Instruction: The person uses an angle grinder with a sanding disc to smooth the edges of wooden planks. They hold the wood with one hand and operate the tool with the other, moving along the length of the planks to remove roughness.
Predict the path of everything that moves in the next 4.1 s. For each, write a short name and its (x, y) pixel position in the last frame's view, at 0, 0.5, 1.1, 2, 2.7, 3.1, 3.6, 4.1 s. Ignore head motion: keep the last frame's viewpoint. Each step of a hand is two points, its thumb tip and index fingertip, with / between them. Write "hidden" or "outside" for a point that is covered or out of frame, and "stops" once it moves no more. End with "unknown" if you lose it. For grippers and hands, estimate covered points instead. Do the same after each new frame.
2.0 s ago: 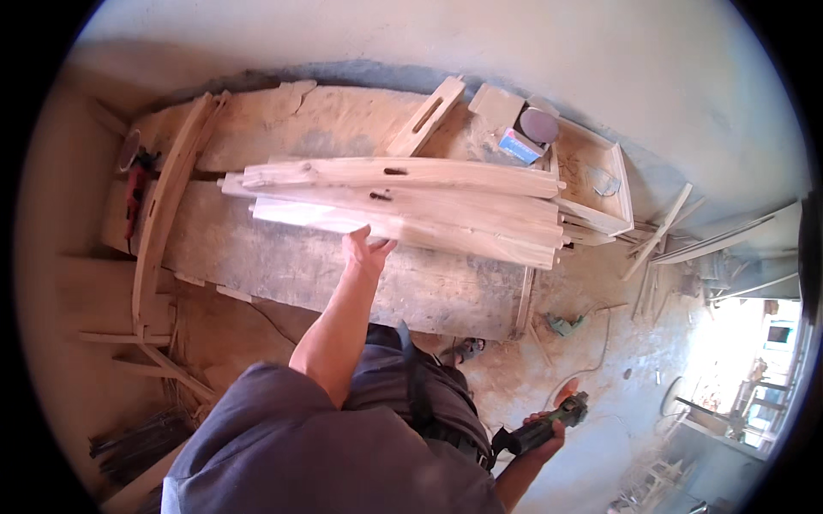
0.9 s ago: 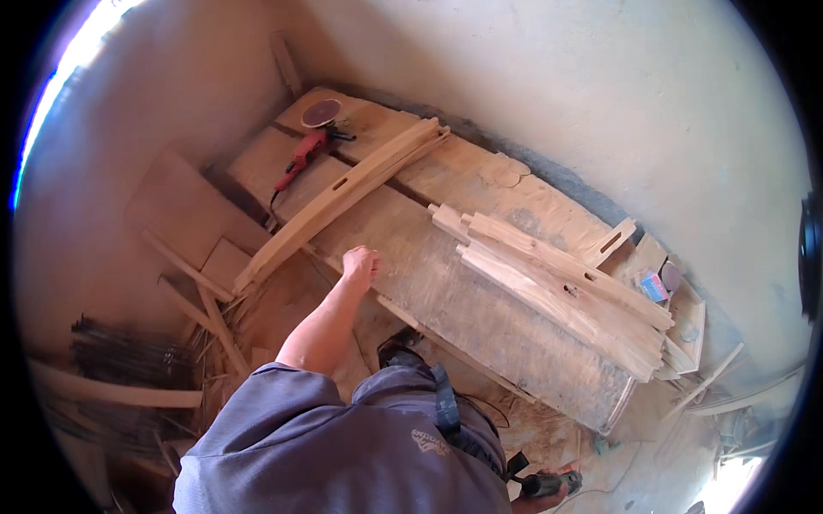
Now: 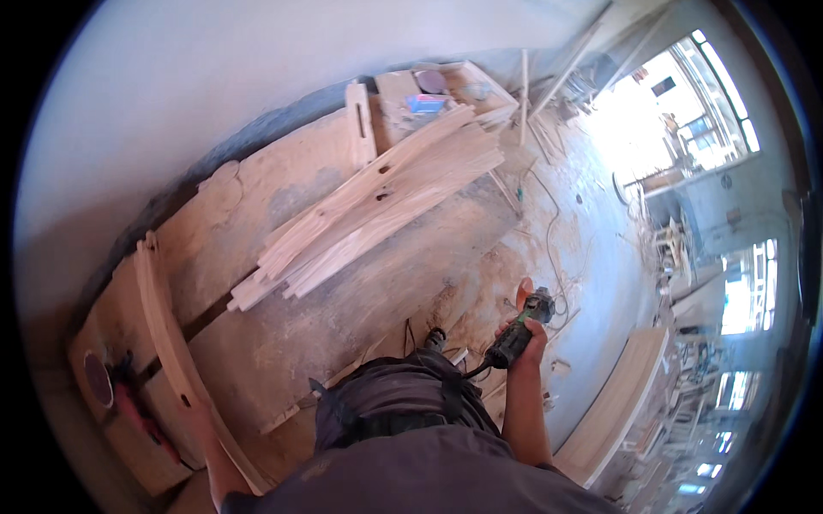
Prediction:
angle grinder with orange sanding disc: (521, 330) (537, 318) (579, 300) (563, 209) stops
curved slotted wooden plank: (177, 373) (314, 323) (439, 258) (463, 233) (470, 230) (470, 229) (474, 227) (463, 230)
left hand: (200, 397)/(184, 395) (330, 380)/(301, 368) (423, 293)/(408, 270) (473, 235)/(468, 217) (473, 232)/(473, 216) (475, 229)/(475, 216) (476, 226)/(477, 214) (469, 237)/(464, 219)
right hand: (531, 320)/(516, 319) (543, 313)/(528, 312) (583, 298)/(571, 297) (563, 218)/(560, 214) (557, 222)/(552, 217) stops

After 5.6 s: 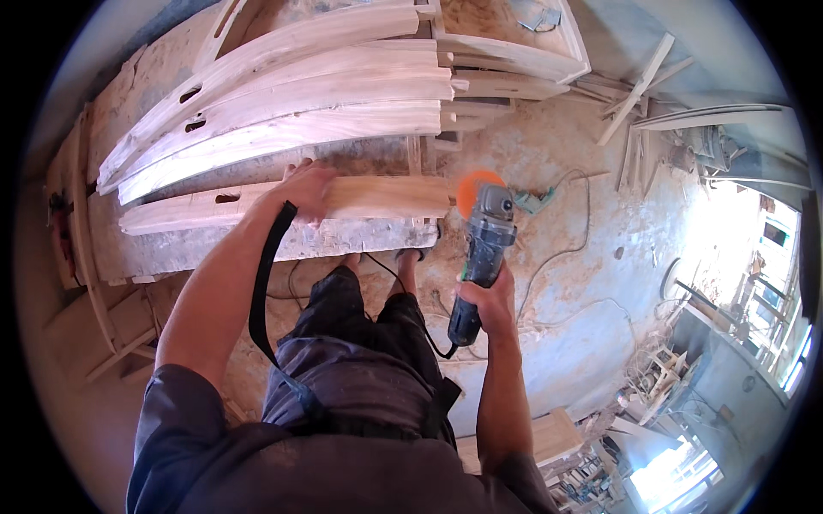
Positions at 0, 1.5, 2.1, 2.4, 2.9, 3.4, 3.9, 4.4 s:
angle grinder with orange sanding disc: (482, 254) (471, 252) (473, 264) (481, 265) (467, 251) (479, 234) (497, 294) (501, 287)
curved slotted wooden plank: (285, 199) (293, 186) (295, 183) (294, 191) (290, 190) (286, 192) (291, 204) (242, 217)
left hand: (315, 225)/(333, 180) (322, 201)/(338, 162) (335, 199)/(341, 157) (325, 201)/(338, 168) (322, 211)/(337, 172) (324, 209)/(338, 171) (210, 196)/(205, 206) (116, 213)/(127, 199)
right hand: (459, 284)/(471, 258) (450, 279)/(461, 257) (450, 289)/(462, 267) (458, 291)/(469, 269) (445, 279)/(458, 253) (456, 258)/(467, 238) (477, 310)/(484, 297) (482, 301)/(486, 292)

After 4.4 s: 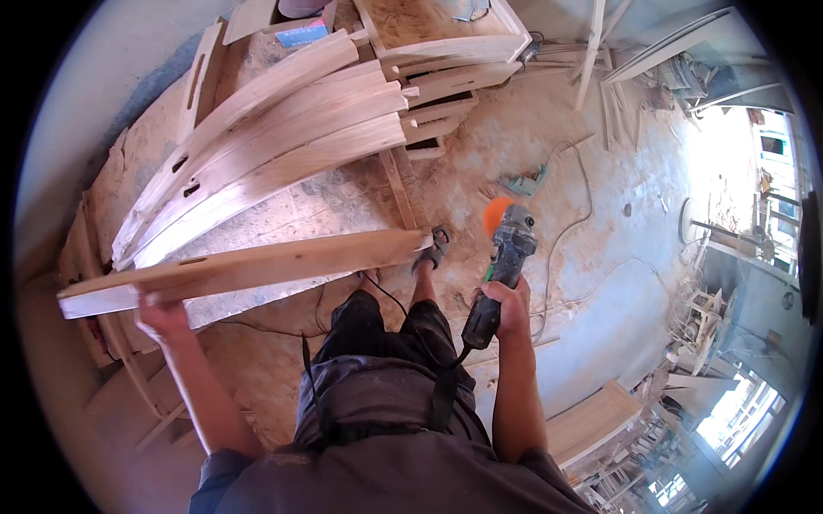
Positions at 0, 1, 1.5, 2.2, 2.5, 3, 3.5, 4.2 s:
angle grinder with orange sanding disc: (503, 267) (487, 262) (471, 241) (471, 244) (474, 230) (478, 264) stops
curved slotted wooden plank: (251, 265) (303, 230) (299, 236) (299, 234) (301, 242) (301, 256) stops
left hand: (134, 284)/(142, 270) (301, 253)/(297, 221) (300, 255)/(296, 219) (301, 256)/(296, 216) (303, 260)/(299, 226) (304, 258)/(303, 235) stops
right hand: (488, 285)/(490, 276) (469, 288)/(477, 266) (456, 272)/(463, 247) (456, 274)/(463, 245) (460, 257)/(466, 236) (467, 289)/(471, 269) (470, 286)/(471, 266) (467, 288)/(474, 273)

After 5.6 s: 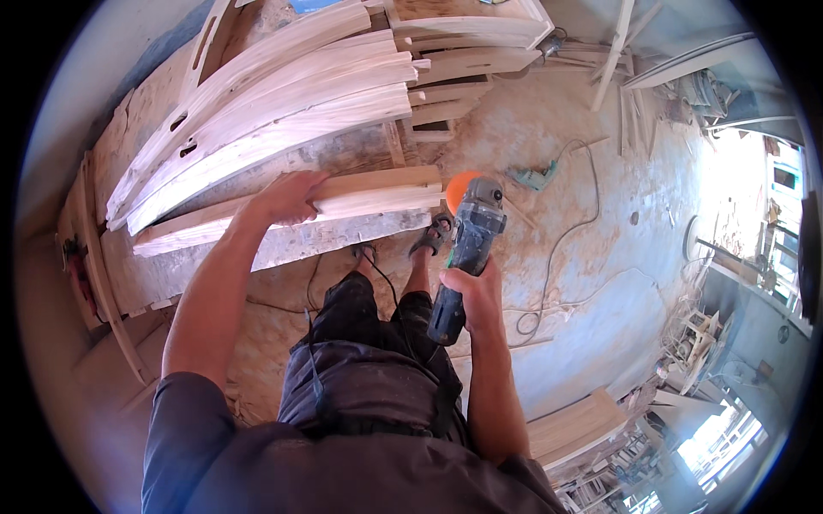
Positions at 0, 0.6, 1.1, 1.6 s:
angle grinder with orange sanding disc: (468, 249) (461, 260) (490, 257) (480, 228)
right hand: (445, 273)/(452, 254) (440, 285)/(452, 267) (467, 282)/(478, 265) (457, 252)/(468, 230)

